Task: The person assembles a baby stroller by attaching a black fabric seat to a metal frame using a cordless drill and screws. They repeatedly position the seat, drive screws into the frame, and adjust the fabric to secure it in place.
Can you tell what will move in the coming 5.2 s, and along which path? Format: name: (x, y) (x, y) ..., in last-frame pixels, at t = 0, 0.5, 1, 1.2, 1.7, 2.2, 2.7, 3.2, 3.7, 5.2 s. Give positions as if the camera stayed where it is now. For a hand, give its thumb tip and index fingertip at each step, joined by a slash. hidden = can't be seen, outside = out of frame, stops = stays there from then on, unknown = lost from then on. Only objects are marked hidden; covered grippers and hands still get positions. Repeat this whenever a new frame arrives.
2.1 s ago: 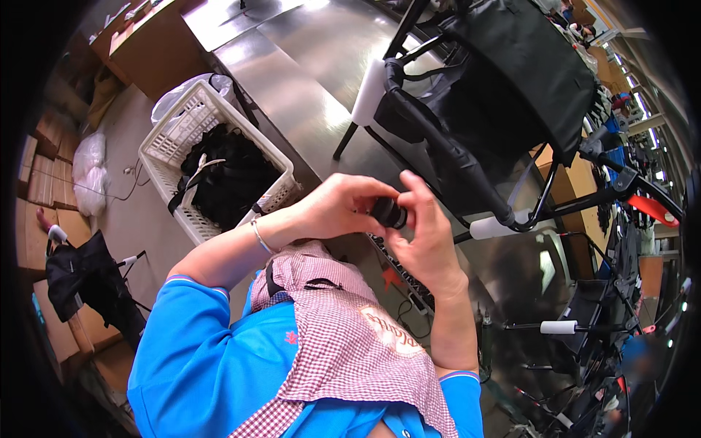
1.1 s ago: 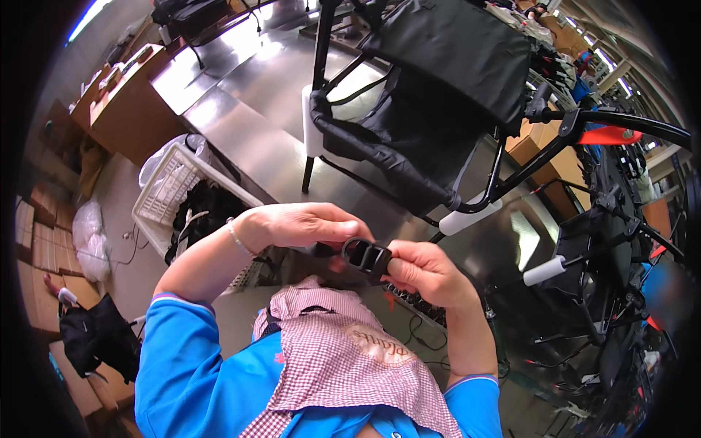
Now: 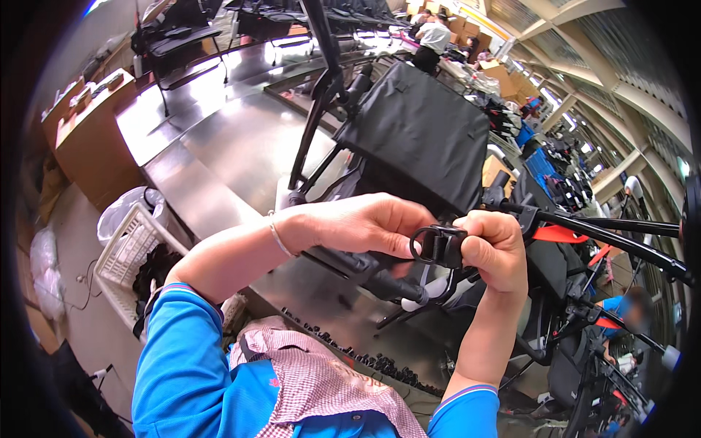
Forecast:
black strap with buckle: (440, 246) (360, 212) (363, 189) (416, 179) (476, 195) (432, 80) (417, 73) (409, 56) (371, 66) (371, 66)
black stroller frame with fabric basket: (400, 181) (400, 181) (400, 181) (400, 181) (416, 168) (416, 143) (409, 137) (314, 90) stops
left hand: (420, 257)/(431, 256) (225, 181)/(222, 189) (317, 161)/(314, 158) (307, 39)/(309, 52) (409, 62)/(407, 48) (416, 48)/(414, 26) (415, 47)/(413, 43) (292, 33)/(291, 37) (203, 126)/(204, 126) (322, 225)/(323, 221)
right hand: (460, 248)/(459, 251) (498, 258)/(509, 266) (391, 206)/(389, 199) (419, 189)/(420, 180) (488, 186)/(484, 195) (441, 59)/(437, 58) (428, 56)/(427, 56) (497, 137)/(512, 152) (487, 239)/(491, 237) (343, 297)/(344, 293)

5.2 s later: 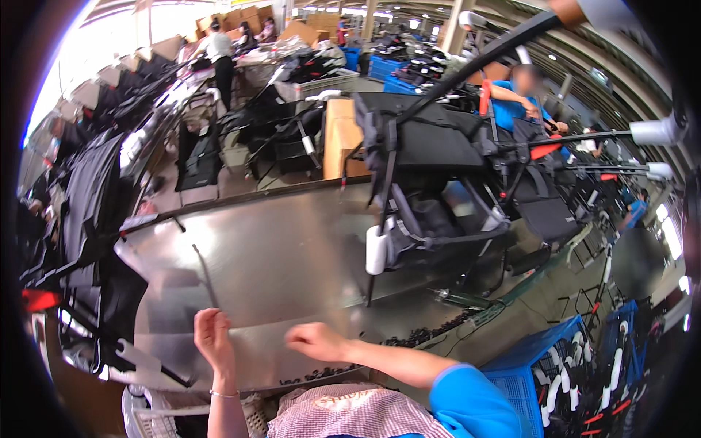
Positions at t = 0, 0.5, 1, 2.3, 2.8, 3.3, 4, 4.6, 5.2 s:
black stroller frame with fabric basket: (429, 181) (442, 176) (331, 201) (184, 257) stops
stroller frame with padded black seat: (542, 197) (542, 197) (542, 197) (540, 199) (510, 182) (500, 168) (520, 207) (456, 217) (456, 217)
green electric screwdriver: (466, 298) (466, 298) (466, 298) (466, 298) (466, 298) (466, 298) (466, 298) (436, 304) (448, 318)
left hand: (220, 315)/(218, 312) (361, 210)/(361, 215) (255, 246)/(257, 247) (491, 234)/(486, 241) (452, 200)/(453, 204) (418, 142)/(431, 151) (375, 140)/(390, 151) (399, 190)/(413, 210) (386, 345)/(387, 341)
right hand: (291, 345)/(290, 340) (492, 245)/(490, 240) (416, 236)/(415, 224) (518, 308)/(517, 306) (549, 259)/(549, 254) (577, 222)/(584, 206) (592, 211)/(595, 196) (449, 311)/(447, 298) (451, 326)/(447, 326)

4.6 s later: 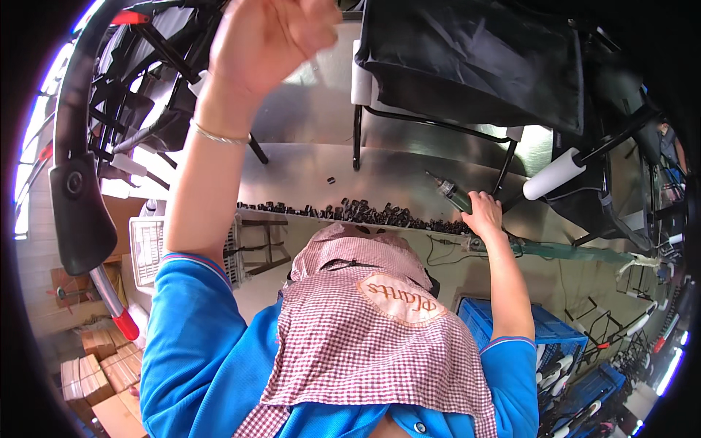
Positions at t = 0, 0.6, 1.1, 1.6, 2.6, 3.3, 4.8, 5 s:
stroller frame with padded black seat: (466, 55) (466, 55) (466, 55) (466, 55) (466, 55) outside (506, 47) (502, 43)
green electric screwdriver: (457, 197) (448, 219) (423, 232) (412, 228) (367, 197) (350, 199) (361, 211) (363, 211)
small screw: hidden hidden (367, 190) (371, 184) (333, 142) (327, 140) (347, 140) (348, 140)
left hand: outside (369, 210)/(373, 207) (370, 192)/(369, 191) (367, 177)/(370, 185) (326, 141)/(331, 135) outside (356, 20)/(355, 9) (358, 14)/(351, 3)
right hand: (466, 215)/(473, 198) (441, 230)/(442, 228) (419, 252)/(430, 231) (410, 271)/(422, 220) (342, 238)/(368, 194) (318, 232)/(343, 206) (323, 241)/(350, 208) (326, 243)/(352, 207)

